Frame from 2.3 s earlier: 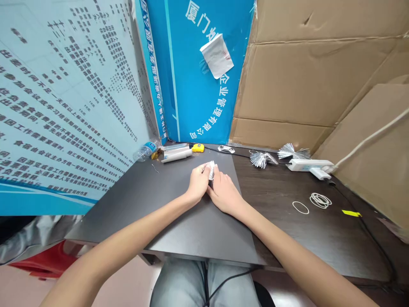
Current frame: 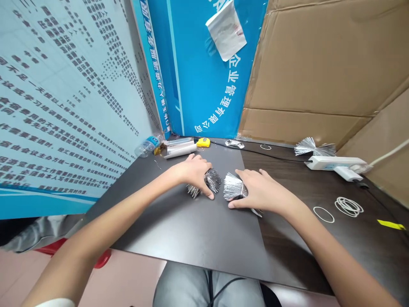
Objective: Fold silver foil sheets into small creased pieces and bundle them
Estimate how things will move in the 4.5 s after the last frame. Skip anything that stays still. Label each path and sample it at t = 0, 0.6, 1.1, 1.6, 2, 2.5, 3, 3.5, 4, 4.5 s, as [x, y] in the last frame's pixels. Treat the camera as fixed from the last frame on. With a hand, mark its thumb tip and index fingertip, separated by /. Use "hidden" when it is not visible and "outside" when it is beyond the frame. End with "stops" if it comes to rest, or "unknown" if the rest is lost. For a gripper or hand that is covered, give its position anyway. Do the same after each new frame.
bundle of folded foil pieces: [238, 189] [236, 190] [236, 191] [229, 192] [230, 191] [231, 191] [238, 196] [238, 193] [230, 189] [229, 191]
bundle of folded foil pieces: [206, 182] [212, 184] [210, 185] [209, 186] [211, 187] [212, 186] [201, 184] [200, 183] [215, 186] [213, 185]
left hand: [213, 202]/[211, 175] [204, 203]/[220, 173] [217, 200]/[222, 186] [211, 211]/[219, 174] [214, 206]/[219, 177] [216, 203]/[221, 172] [229, 204]/[235, 183] [225, 199]/[235, 182] [217, 199]/[219, 174] [222, 204]/[222, 182]
right hand: [228, 205]/[232, 175] [228, 205]/[227, 181] [227, 197]/[231, 189] [218, 203]/[224, 173] [220, 207]/[226, 168] [224, 203]/[229, 178] [231, 202]/[227, 177] [234, 202]/[231, 172] [225, 195]/[234, 193] [225, 196]/[232, 194]

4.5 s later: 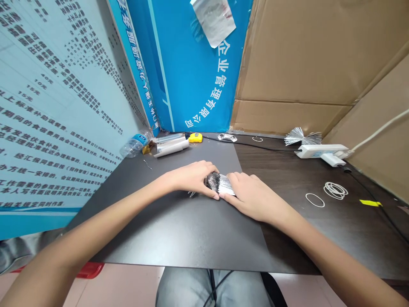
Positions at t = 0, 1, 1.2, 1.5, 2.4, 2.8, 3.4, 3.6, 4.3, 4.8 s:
bundle of folded foil pieces: [226, 186] [223, 187] [224, 186] [224, 186] [227, 183] [231, 176] [243, 163] [247, 155] [235, 157] [217, 173]
bundle of folded foil pieces: [211, 182] [211, 182] [211, 182] [211, 182] [206, 181] [221, 155] [261, 142] [271, 145] stops
left hand: [220, 200]/[218, 177] [219, 197]/[221, 178] [219, 196]/[221, 178] [219, 196]/[219, 179] [212, 199]/[214, 173] [219, 161]/[214, 160] [267, 122]/[258, 127] [254, 123]/[244, 125] [217, 173]/[214, 159] [209, 151]/[216, 156]
right hand: [223, 192]/[229, 189] [220, 194]/[227, 187] [221, 194]/[228, 188] [221, 193]/[229, 189] [226, 202]/[229, 175] [241, 186]/[236, 179] [250, 171]/[247, 162] [251, 163]/[250, 149] [239, 162]/[236, 156] [235, 154]/[211, 179]

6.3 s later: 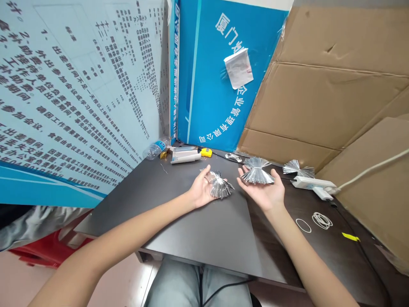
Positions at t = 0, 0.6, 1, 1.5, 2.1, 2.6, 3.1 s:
bundle of folded foil pieces: [220, 185] [220, 185] [217, 174] [224, 190] [225, 178] [236, 170] [238, 171]
bundle of folded foil pieces: [257, 171] [268, 164] [271, 164] [277, 161] [270, 168] stops
curled silver foil sheet: [185, 157] [185, 157] [185, 157] [185, 157] [185, 157] [189, 156] [204, 159]
left hand: [210, 166]/[215, 178] [210, 165]/[213, 176] [208, 159]/[215, 166] [229, 184]/[226, 184] [224, 170]/[231, 174] [195, 159]/[195, 155] [206, 162]/[203, 162]
right hand: [270, 169]/[253, 164] [287, 163]/[269, 159] [291, 162]/[274, 159] [289, 154]/[280, 155] [222, 187]/[227, 172] [234, 175]/[244, 163] [226, 180]/[243, 160]

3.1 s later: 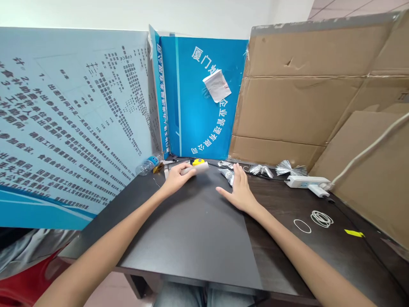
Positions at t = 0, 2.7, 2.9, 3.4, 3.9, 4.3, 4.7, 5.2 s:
curled silver foil sheet: [195, 169] [233, 174] [233, 175] [233, 175] [235, 174] [234, 176] [235, 176] [243, 180]
curled silver foil sheet: hidden hidden [203, 173] [202, 172] [203, 148] [203, 154] [204, 169] [202, 167]
right hand: [218, 187]/[233, 165] [233, 174]/[233, 175] [233, 174]/[234, 175] [234, 172]/[236, 174] [235, 172]/[236, 174] [235, 174]/[233, 174] [235, 174]/[235, 175] [242, 174]/[241, 175]

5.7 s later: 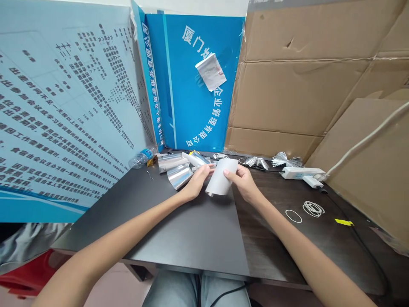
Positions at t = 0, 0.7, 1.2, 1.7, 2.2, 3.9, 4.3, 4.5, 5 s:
curled silver foil sheet: [222, 177] [206, 175] [217, 178] [217, 185] [212, 179] [218, 184] [216, 186] stops
left hand: [210, 167]/[218, 166] [207, 171]/[213, 168] [207, 176]/[214, 164] [214, 181]/[210, 163] [215, 189]/[207, 159] [222, 184]/[218, 174] [216, 177]/[213, 175] [214, 175]/[212, 174] [213, 173]/[212, 174]
right hand: [224, 171]/[222, 170] [217, 175]/[214, 175] [211, 182]/[208, 168] [234, 166]/[203, 170] [217, 175]/[208, 170] [217, 170]/[217, 176] [214, 173]/[215, 172] [214, 174]/[216, 174] [214, 174]/[217, 176]

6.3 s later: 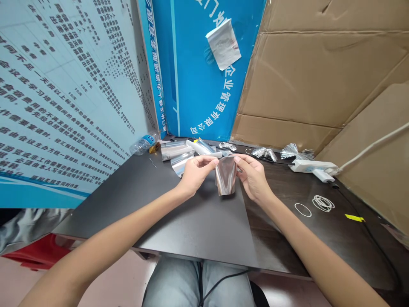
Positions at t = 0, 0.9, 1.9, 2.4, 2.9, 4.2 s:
curled silver foil sheet: [226, 175] [228, 176] [229, 161] [234, 170] [229, 180] [220, 182]
left hand: [220, 161]/[218, 161] [220, 160]/[217, 162] [224, 168]/[222, 170] [226, 175]/[223, 177] [225, 167]/[223, 167] [208, 187]/[211, 188]
right hand: [235, 158]/[233, 157] [235, 156]/[233, 158] [224, 170]/[226, 168] [239, 156]/[238, 155] [226, 166]/[227, 167] [236, 187]/[230, 189]

